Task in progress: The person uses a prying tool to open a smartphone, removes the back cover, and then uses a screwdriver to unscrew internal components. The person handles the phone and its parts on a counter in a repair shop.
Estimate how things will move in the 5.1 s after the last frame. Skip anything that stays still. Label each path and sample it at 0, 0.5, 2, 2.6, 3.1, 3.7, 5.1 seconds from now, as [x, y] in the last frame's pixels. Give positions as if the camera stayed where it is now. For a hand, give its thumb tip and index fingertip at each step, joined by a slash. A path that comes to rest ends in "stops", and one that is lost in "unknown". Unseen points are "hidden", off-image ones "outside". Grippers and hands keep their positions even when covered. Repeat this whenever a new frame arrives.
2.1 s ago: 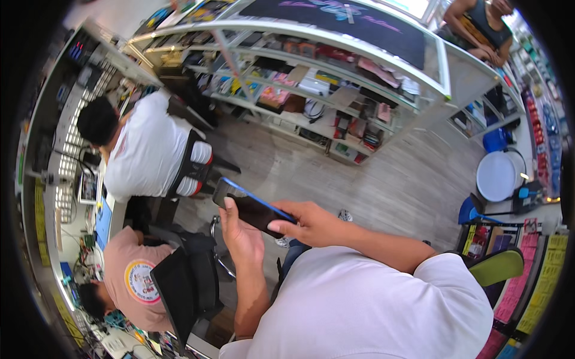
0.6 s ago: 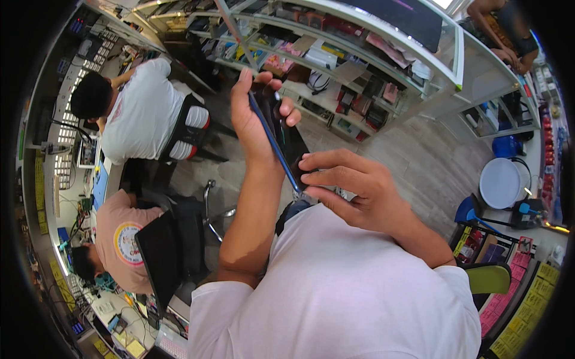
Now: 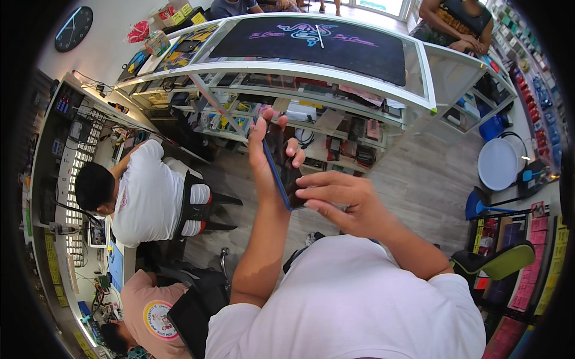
blue smartphone with black screen: [283, 163] [320, 65] [277, 53] [275, 50] [278, 49] [282, 51] [285, 51]
thin metal prying tool: [320, 36] [320, 36] hidden [354, 46] [353, 47] [357, 49] [346, 51]
left hand: [254, 125]/[270, 113] [296, 38]/[303, 38] [258, 31]/[254, 32] [250, 34]/[256, 35] [252, 32]/[259, 34] [258, 26]/[257, 35] [262, 27]/[272, 28]
right hand: [311, 211]/[301, 196] [349, 95]/[341, 82] [309, 55]/[302, 51] [311, 56]/[307, 53] [313, 54]/[303, 50] [314, 55]/[306, 52] [324, 53]/[322, 49]

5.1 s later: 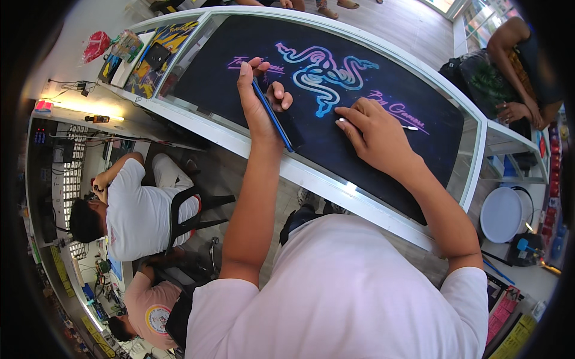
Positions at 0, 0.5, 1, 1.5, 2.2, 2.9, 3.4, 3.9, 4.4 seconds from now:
blue smartphone with black screen: [277, 117] [311, 91] [324, 79] [324, 80] [307, 99] [350, 113] [389, 126] [375, 139] [378, 133]
thin metal prying tool: [377, 124] [384, 104] stops
left hand: [238, 69]/[260, 63] [272, 66]/[279, 47] [313, 115]/[301, 80] [310, 114]/[298, 75] [264, 70]/[270, 59] [307, 95]/[318, 79] [351, 112]/[359, 79] [345, 120]/[353, 89] [356, 129]/[341, 71]
right hand: [340, 129]/[340, 112] [315, 74]/[304, 83] [332, 68]/[320, 65] [329, 70]/[318, 65] [313, 92]/[304, 76] [361, 116]/[348, 88] [398, 131]/[380, 97] [388, 150]/[376, 109] [390, 128]/[369, 99]

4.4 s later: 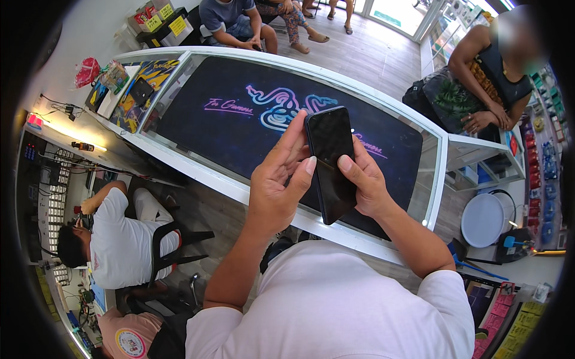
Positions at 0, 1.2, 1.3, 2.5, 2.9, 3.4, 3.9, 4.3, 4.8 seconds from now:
blue smartphone with black screen: [333, 163] [325, 172] [328, 173] [306, 131] [303, 140] [306, 148] [300, 153] [298, 153] [293, 150]
left hand: [311, 162]/[298, 112] [284, 153]/[294, 139] [286, 155]/[296, 144] [260, 130]/[269, 124] [256, 145]/[268, 134] [259, 149]/[267, 135] [263, 130]/[279, 129] [271, 129]/[266, 127] [282, 133]/[250, 119]
right hand: [343, 158]/[327, 134] [331, 177]/[324, 150] [334, 181]/[327, 154] [356, 161]/[341, 121] [352, 163]/[337, 131] [353, 164]/[339, 125] [350, 176]/[331, 152] [346, 176]/[333, 153] [348, 180]/[333, 162]

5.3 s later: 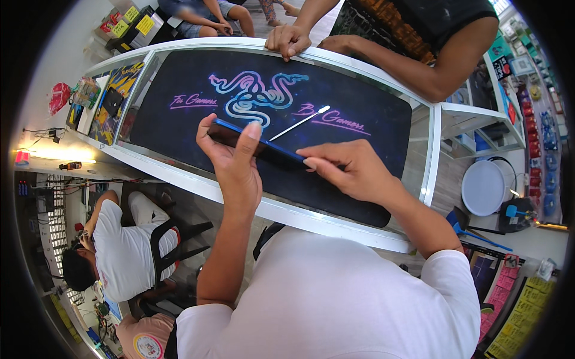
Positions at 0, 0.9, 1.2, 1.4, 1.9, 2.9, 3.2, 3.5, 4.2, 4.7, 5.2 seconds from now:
blue smartphone with black screen: [261, 146] [264, 147] [260, 145] [262, 145] [258, 140] [269, 144] [297, 143] [333, 120] [326, 142] [322, 160] [321, 165]
left hand: [251, 128]/[215, 115] [232, 118]/[244, 116] [226, 120]/[237, 117] [228, 120]/[240, 115] [234, 116]/[222, 110] [227, 113]/[251, 111] [245, 116]/[281, 120] [273, 139]/[272, 117] [300, 147]/[309, 121] [299, 160]/[316, 138] [294, 152]/[308, 140]
right hand: [313, 167]/[300, 151] [318, 174]/[292, 142] [317, 170]/[292, 138] [320, 163]/[297, 137] [319, 159]/[301, 133] [311, 180]/[295, 138] [299, 166]/[286, 120] [336, 127]/[332, 109] [316, 151]/[319, 126] [312, 181]/[318, 149] [307, 197]/[318, 143]

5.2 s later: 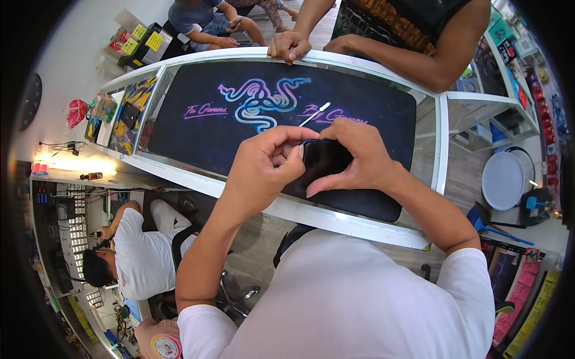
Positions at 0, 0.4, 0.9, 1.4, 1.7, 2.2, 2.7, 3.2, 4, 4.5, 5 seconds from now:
blue smartphone with black screen: [324, 162] [316, 163] [317, 171] [315, 171] [316, 154] [317, 140] [323, 133] [304, 156] [323, 141] [329, 148] [353, 151]
left hand: [297, 150]/[311, 138] [296, 149]/[303, 132] [295, 188]/[299, 154] [294, 198]/[296, 163] [293, 176]/[298, 148] [297, 153]/[302, 133] [302, 151]/[305, 126] [257, 123]/[271, 104] [320, 149]/[309, 92] [352, 173]/[316, 88] [374, 175]/[343, 90]
right hand: [313, 193]/[320, 140] [311, 189]/[309, 136] [314, 194]/[304, 144] [313, 194]/[302, 144] [312, 181]/[309, 128] [311, 164]/[317, 113] [312, 160]/[322, 108] [316, 152]/[306, 122] [351, 164]/[323, 119] [361, 167]/[325, 119] [363, 135]/[348, 121]

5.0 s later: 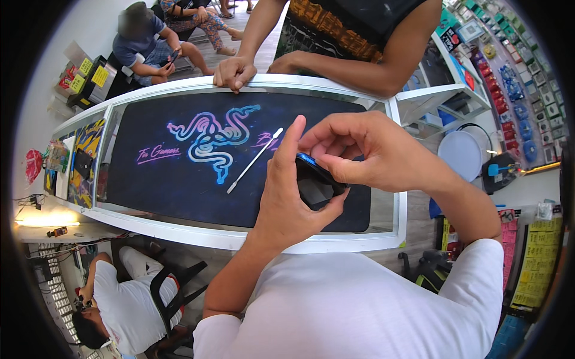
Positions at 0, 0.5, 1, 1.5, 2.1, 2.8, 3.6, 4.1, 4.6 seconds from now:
blue smartphone with black screen: [317, 180] [322, 177] [327, 180] [320, 183] [318, 196] [336, 207] [308, 191] [308, 185] [306, 178]
left hand: [339, 196]/[299, 121] [345, 191]/[303, 117] [347, 189]/[306, 118] [343, 195]/[291, 138] [330, 202]/[304, 169] [333, 206]/[313, 172] [322, 212]/[293, 158] [329, 210]/[289, 151] [334, 200]/[293, 144]
right hand: [325, 164]/[307, 150] [325, 161]/[312, 148] [326, 162]/[316, 152] [316, 167]/[311, 158] [320, 190]/[319, 183] [318, 190]/[329, 186] [346, 210]/[306, 177] [342, 202]/[308, 166] [329, 176]/[305, 150]

